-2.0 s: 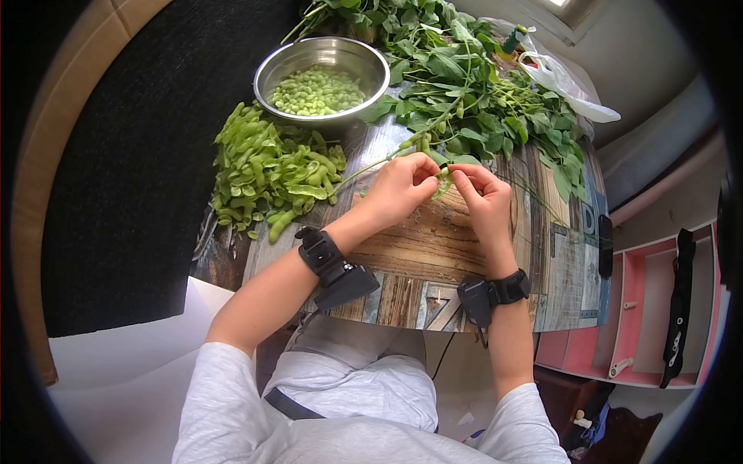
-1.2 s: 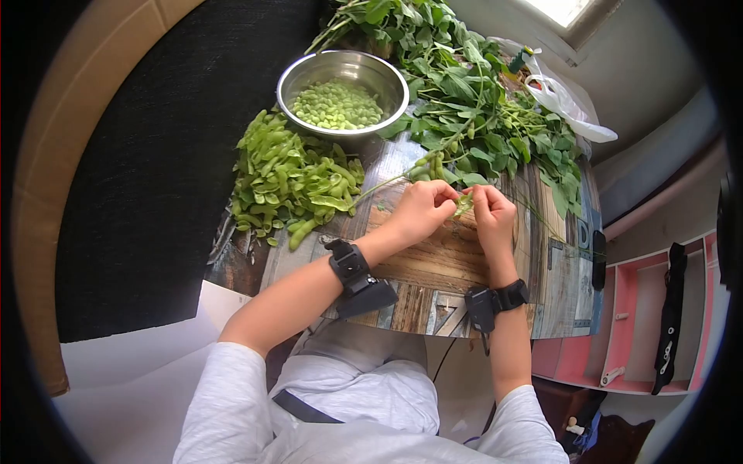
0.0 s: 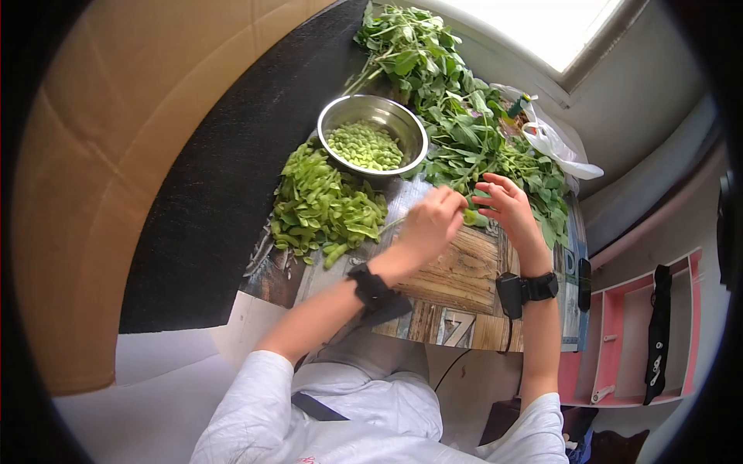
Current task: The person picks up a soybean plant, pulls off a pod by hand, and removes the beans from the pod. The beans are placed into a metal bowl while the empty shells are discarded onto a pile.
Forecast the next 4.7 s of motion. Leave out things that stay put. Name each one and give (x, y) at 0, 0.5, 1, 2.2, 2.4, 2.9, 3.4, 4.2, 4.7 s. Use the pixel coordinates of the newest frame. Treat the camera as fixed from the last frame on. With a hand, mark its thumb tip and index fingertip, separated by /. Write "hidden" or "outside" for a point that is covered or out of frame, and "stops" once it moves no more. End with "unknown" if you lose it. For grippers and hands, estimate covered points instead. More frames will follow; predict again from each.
leafy soybean stalk: (460, 177) (460, 177) (467, 172) (479, 171) (479, 170) (471, 169) stops
green soybean pod: hidden hidden (459, 201) (479, 205) (476, 205) (471, 204) (472, 206) (486, 204) (456, 213)
left hand: (460, 211)/(461, 207) (359, 197)/(360, 185) (462, 204)/(460, 196) (478, 203)/(473, 204) (476, 202)/(472, 204) (466, 204)/(466, 200) (467, 205)/(464, 206) (465, 202)/(471, 191) (455, 208)/(454, 201)
right hand: (490, 183)/(484, 175) (489, 197)/(486, 191) (453, 209)/(458, 205) (488, 208)/(488, 207) (485, 206)/(485, 205) (478, 206)/(479, 204) (482, 214)/(480, 210) (497, 198)/(490, 193) (461, 211)/(454, 207)

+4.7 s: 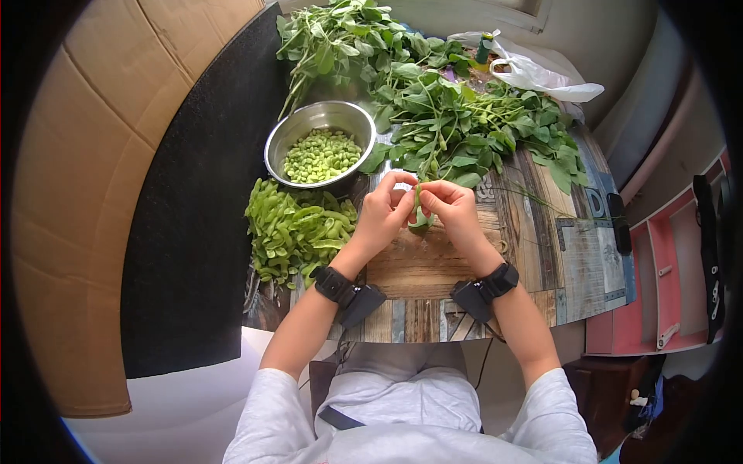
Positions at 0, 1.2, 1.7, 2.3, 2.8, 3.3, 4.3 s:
left hand: (413, 192)/(413, 184) (415, 206)/(408, 205) (416, 208)/(405, 208) (413, 208)/(405, 208) (414, 207)/(410, 210) (408, 201)/(415, 204) (419, 204)/(419, 205)
right hand: (421, 193)/(415, 190) (425, 202)/(419, 196) (423, 206)/(417, 198) (422, 209)/(420, 201) (424, 203)/(420, 195) (422, 203)/(420, 196) (425, 213)/(434, 206)

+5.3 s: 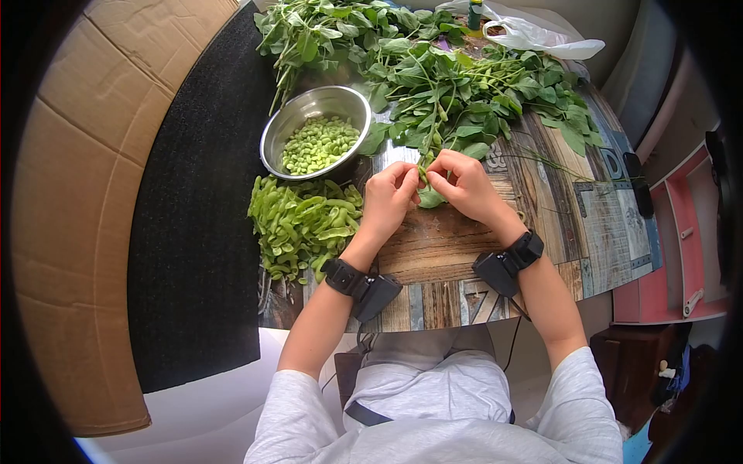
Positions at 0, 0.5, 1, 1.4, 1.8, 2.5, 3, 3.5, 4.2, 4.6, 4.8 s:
left hand: (415, 171)/(420, 174) (412, 172)/(418, 176) (411, 170)/(419, 175) (409, 165)/(416, 167) (405, 164)/(412, 166) (412, 167)/(415, 169) (417, 170)/(420, 172) (410, 167)/(416, 170) (406, 170)/(409, 172) (434, 191)/(424, 191) (431, 189)/(422, 189)
right hand: (432, 176)/(434, 177) (429, 176)/(432, 177) (428, 172)/(428, 177) (429, 168)/(427, 167) (426, 171)/(424, 170) (424, 171)/(423, 171) (425, 171)/(425, 173) (427, 167)/(424, 171) (336, 99)/(330, 94) (332, 114)/(312, 91) (370, 107)/(366, 103)

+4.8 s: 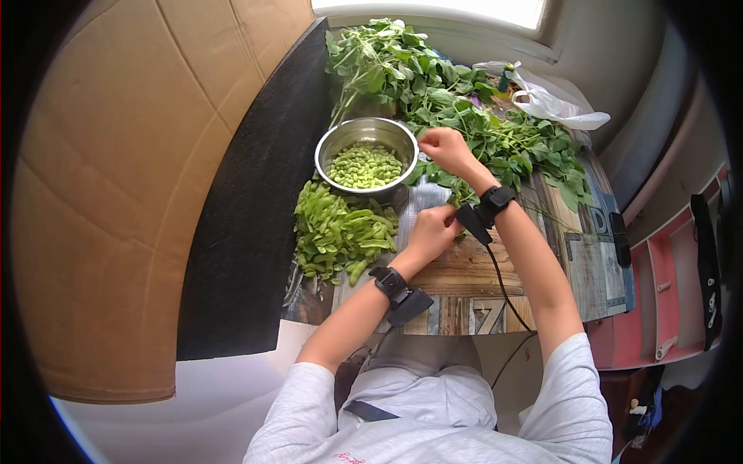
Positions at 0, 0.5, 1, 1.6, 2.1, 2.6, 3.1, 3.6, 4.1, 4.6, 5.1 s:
leafy soybean stalk: (472, 161) (472, 161) (472, 161) (472, 161) (472, 161) (473, 168) (475, 168) (477, 162) (478, 159) (483, 158) (490, 156)
left hand: (461, 221)/(453, 220) (453, 226)/(449, 220) (456, 219)/(453, 218) (450, 213)/(446, 213) (408, 209)/(399, 211) (453, 208)/(458, 198) (465, 206)/(465, 198) (466, 204)/(463, 199) (471, 204)/(467, 201) (481, 194)/(477, 191) (491, 188)/(485, 187)
right hand: (422, 146)/(418, 142) (429, 172)/(424, 167) (441, 157)/(437, 151) (434, 137)/(425, 122) (460, 210)/(469, 208) (477, 203)/(477, 202) (480, 201)/(480, 201) (483, 201)/(487, 196) (483, 205)/(481, 201) (493, 198)/(493, 197) (504, 195)/(503, 190)

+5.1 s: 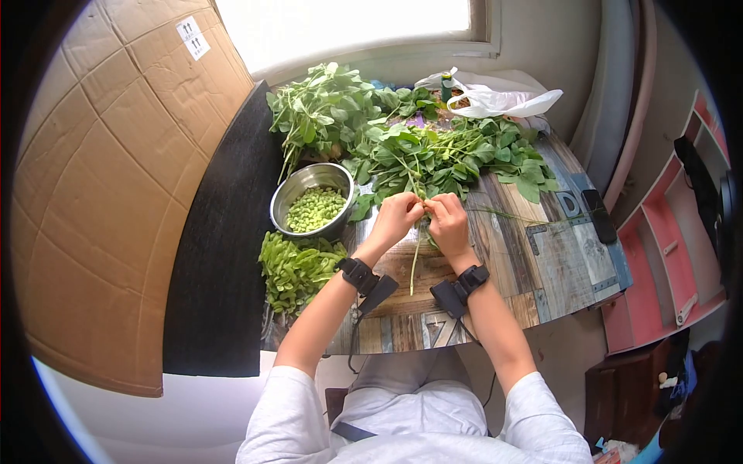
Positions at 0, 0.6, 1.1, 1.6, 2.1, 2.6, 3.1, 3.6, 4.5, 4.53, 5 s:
leafy soybean stalk: (414, 174) (413, 179) (410, 183) (406, 186) (400, 191) (409, 191) (394, 195) (400, 199) stops
green soybean pod: hidden hidden hidden hidden hidden hidden (423, 196) (396, 224) (377, 260) (377, 258) (385, 223)
left hand: (420, 205)/(417, 205) (418, 207)/(416, 208) (418, 210)/(414, 211) (411, 213)/(409, 215) (405, 221)/(403, 219) (407, 217)/(413, 221) (394, 221)/(394, 216) (390, 228)/(393, 216) (357, 221)/(366, 236) (356, 220)/(365, 233) (384, 226)/(387, 221)
right hand: (433, 209)/(430, 205) (432, 211)/(425, 206) (431, 213)/(423, 206) (421, 212)/(418, 210) (412, 219)/(413, 218) (414, 216)/(409, 213) (432, 194)/(432, 192) (400, 216)/(396, 215) (384, 260)/(393, 255) (384, 256)/(393, 251) (395, 230)/(397, 225)

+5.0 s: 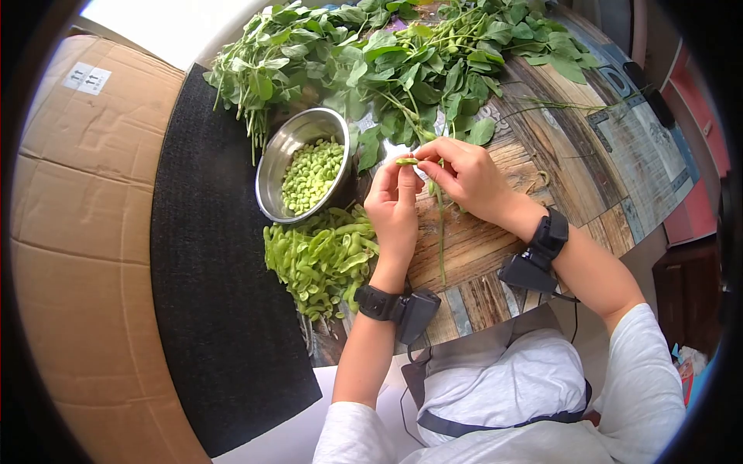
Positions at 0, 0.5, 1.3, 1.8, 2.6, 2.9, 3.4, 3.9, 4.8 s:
left hand: (407, 166)/(409, 157) (410, 166)/(415, 158) (415, 175)/(416, 168) (416, 173)/(414, 161) (418, 175)/(417, 164) (415, 176)/(417, 166) (418, 170)/(418, 162) (413, 174)/(419, 165) (412, 175)/(417, 170)
right hand: (425, 167)/(426, 159) (428, 167)/(430, 163) (429, 180)/(438, 176) (427, 174)/(436, 172) (427, 181)/(437, 177) (428, 178)/(436, 175) (428, 173)/(432, 170) stops

